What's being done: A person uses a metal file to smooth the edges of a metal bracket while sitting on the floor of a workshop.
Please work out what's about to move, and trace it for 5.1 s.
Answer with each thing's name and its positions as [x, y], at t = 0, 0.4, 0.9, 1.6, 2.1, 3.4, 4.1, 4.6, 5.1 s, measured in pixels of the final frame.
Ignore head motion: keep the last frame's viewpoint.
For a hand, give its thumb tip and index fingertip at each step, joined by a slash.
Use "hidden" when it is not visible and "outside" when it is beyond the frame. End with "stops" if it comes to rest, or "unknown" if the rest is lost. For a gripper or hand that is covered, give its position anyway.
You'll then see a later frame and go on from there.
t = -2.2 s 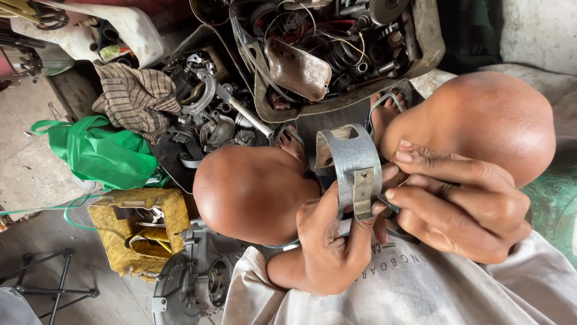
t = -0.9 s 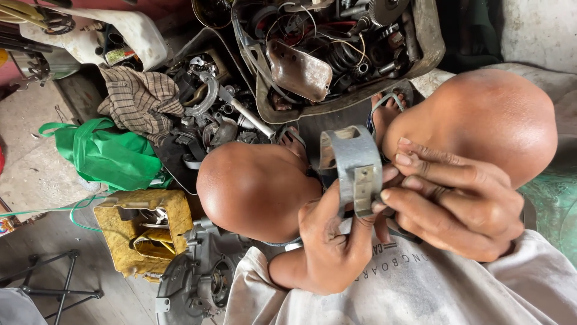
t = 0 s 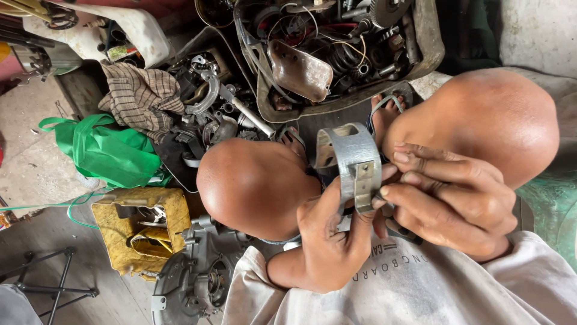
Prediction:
curved slotted metal bracket: [355, 158] [355, 161] [358, 161] [347, 157] [337, 156] [343, 182] [343, 191] [334, 168] [340, 171]
small pointed metal file: [380, 196] [378, 197] [381, 194] [372, 175] [365, 178] [451, 191] [495, 175] [393, 192] [368, 178]
left hand: [376, 201]/[380, 183] [377, 204]/[379, 184] [380, 205]/[380, 197] [370, 199]/[371, 187] [362, 196]/[359, 188] [370, 223]/[388, 188] [361, 227]/[387, 202] [354, 205]/[372, 174] [362, 205]/[365, 198]
right hand: [388, 174]/[389, 186] [386, 178]/[386, 191] [396, 170]/[392, 182] [387, 155]/[381, 167] [376, 154]/[367, 171] [446, 187]/[440, 184] [504, 176]/[481, 167] [396, 197]/[403, 166] [383, 187]/[380, 174]

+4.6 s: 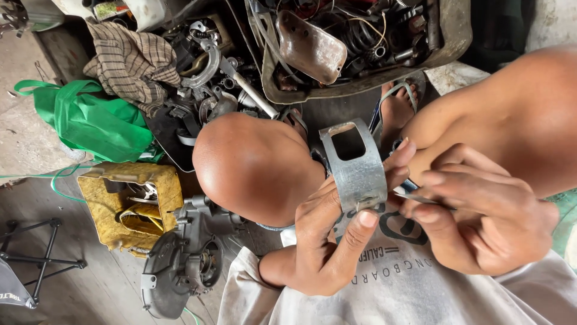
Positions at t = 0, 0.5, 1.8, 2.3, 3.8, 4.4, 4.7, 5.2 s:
curved slotted metal bracket: [358, 172] [361, 173] [363, 169] [362, 173] [362, 171] [363, 163] stops
small pointed metal file: [417, 198] [391, 181] [390, 172] [391, 182] [388, 184] [387, 177] [383, 180] [386, 174]
left hand: [380, 217]/[401, 181] [384, 213]/[388, 205] [382, 208]/[389, 203] [383, 214]/[387, 213] [380, 205]/[392, 188] [383, 197]/[395, 169] [383, 192]/[397, 166] [383, 193]/[394, 174]
right hand: [418, 203]/[433, 172] [405, 191]/[407, 179] [407, 181]/[407, 172] [411, 189]/[409, 177] [396, 195]/[397, 186] [392, 186]/[397, 181] stops

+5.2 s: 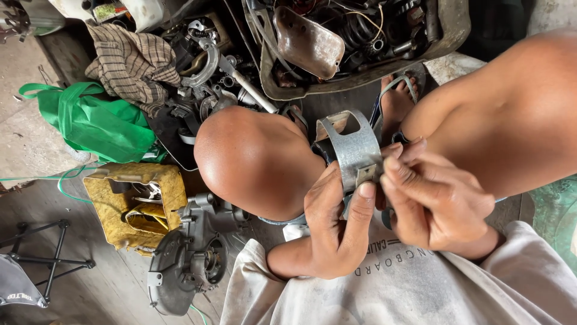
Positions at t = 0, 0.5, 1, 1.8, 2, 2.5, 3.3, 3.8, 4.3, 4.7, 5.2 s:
curved slotted metal bracket: [355, 152] [355, 148] [354, 148] [357, 152] [356, 152] [356, 148] [356, 151] [357, 171] [397, 256] [354, 259] [368, 112]
small pointed metal file: [378, 165] [379, 161] [378, 166] [380, 165] [378, 174] [381, 160] [377, 172] [482, 173] [476, 183] [471, 191] [464, 201]
left hand: [374, 184]/[385, 165] [371, 182]/[388, 160] [372, 185]/[387, 169] [375, 187]/[387, 170] [370, 185]/[391, 157] [372, 186]/[386, 170] [370, 187]/[387, 163] [362, 216]/[394, 190] [364, 305]/[392, 281] [345, 317]/[358, 272] [361, 206]/[374, 207]
right hand: [384, 177]/[387, 171] [387, 172]/[391, 170] [386, 171]/[389, 170] [388, 174]/[393, 171] [387, 180]/[389, 177] [390, 170]/[392, 170] [387, 176]/[389, 175] [502, 193]/[513, 178] outside outside [497, 205]/[492, 204]

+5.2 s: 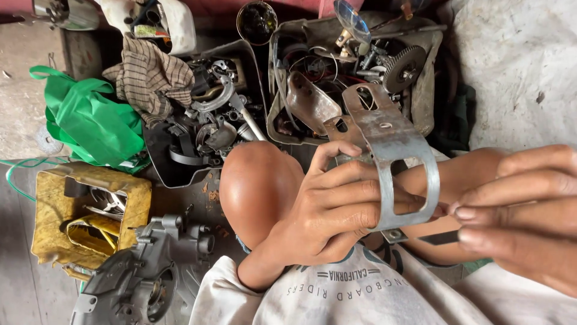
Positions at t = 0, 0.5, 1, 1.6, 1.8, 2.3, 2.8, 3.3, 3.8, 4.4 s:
curved slotted metal bracket: [392, 149] [393, 161] [399, 168] [402, 156] [406, 157] [403, 155] [407, 148] [401, 148] [391, 135] [388, 133]
small pointed metal file: [442, 238] [450, 248] [470, 236] hidden hidden hidden hidden [463, 197] [445, 195] [442, 200]
left hand: [375, 221]/[385, 224] [380, 220]/[417, 231] [412, 202]/[411, 216] [391, 173]/[402, 182] [395, 173]/[405, 182] [394, 174]/[408, 186] [406, 189]/[408, 189] [404, 193]/[411, 191] [392, 196]/[409, 172] [387, 196]/[404, 167]
right hand: [464, 245]/[465, 239] [449, 256]/[452, 253] [481, 247]/[479, 209] [500, 234]/[479, 224] [495, 222]/[474, 211] [459, 184]/[470, 181] [463, 181]/[458, 183] [455, 207]/[459, 200] [452, 197]/[455, 189] [471, 198]/[466, 186]

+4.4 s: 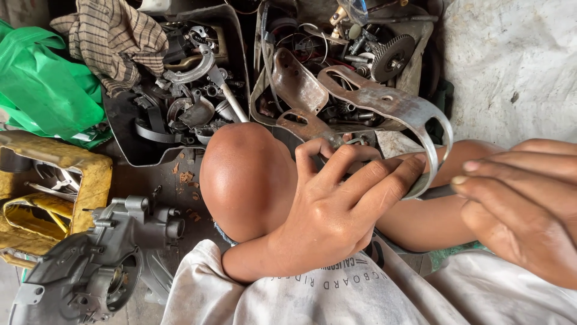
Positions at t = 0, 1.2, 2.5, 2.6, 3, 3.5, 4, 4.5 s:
curved slotted metal bracket: [406, 116] [392, 152] [368, 174] [371, 177] [375, 184] [367, 186] stops
small pointed metal file: [437, 191] [421, 171] [400, 179] [401, 182] [398, 198] [396, 195] [391, 192] [389, 198]
left hand: [395, 184]/[421, 153] [390, 193]/[409, 182] [392, 220]/[399, 208] [393, 222]/[398, 213] [399, 231]/[402, 224] [395, 229]/[401, 220] [392, 229]/[398, 219] [392, 227]/[396, 220]
right hand: [466, 191]/[464, 179] [431, 172]/[445, 162] [395, 198]/[417, 191] [403, 206]/[423, 194] [397, 223]/[422, 208] [400, 216]/[422, 211] [397, 210]/[427, 211] [391, 207]/[414, 204]

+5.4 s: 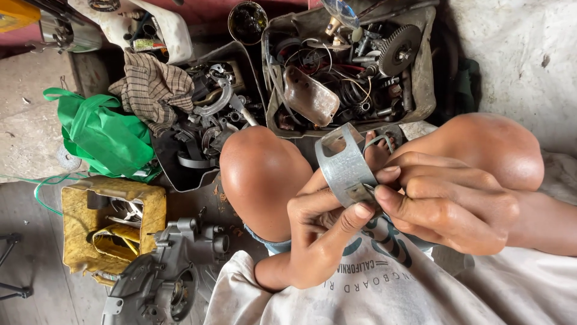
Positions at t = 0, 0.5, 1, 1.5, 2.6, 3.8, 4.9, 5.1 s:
curved slotted metal bracket: [347, 172] [349, 165] [352, 166] [348, 161] [345, 158] [339, 158] stops
small pointed metal file: [370, 190] [377, 184] [382, 179] [376, 177] [378, 178] [371, 172] [366, 172] [366, 170]
left hand: [370, 210]/[382, 197] [376, 206]/[388, 193] [380, 208]/[389, 198] [374, 202]/[387, 185] [360, 200]/[377, 180] [368, 195]/[379, 172] [371, 197]/[382, 182] [367, 195]/[375, 179]
right hand: [384, 195]/[408, 203] [387, 190]/[405, 193] [391, 194]/[401, 186] [385, 189]/[405, 187] [385, 193]/[388, 182] [383, 194]/[389, 178] [382, 186]/[386, 178] [382, 191]/[398, 184]

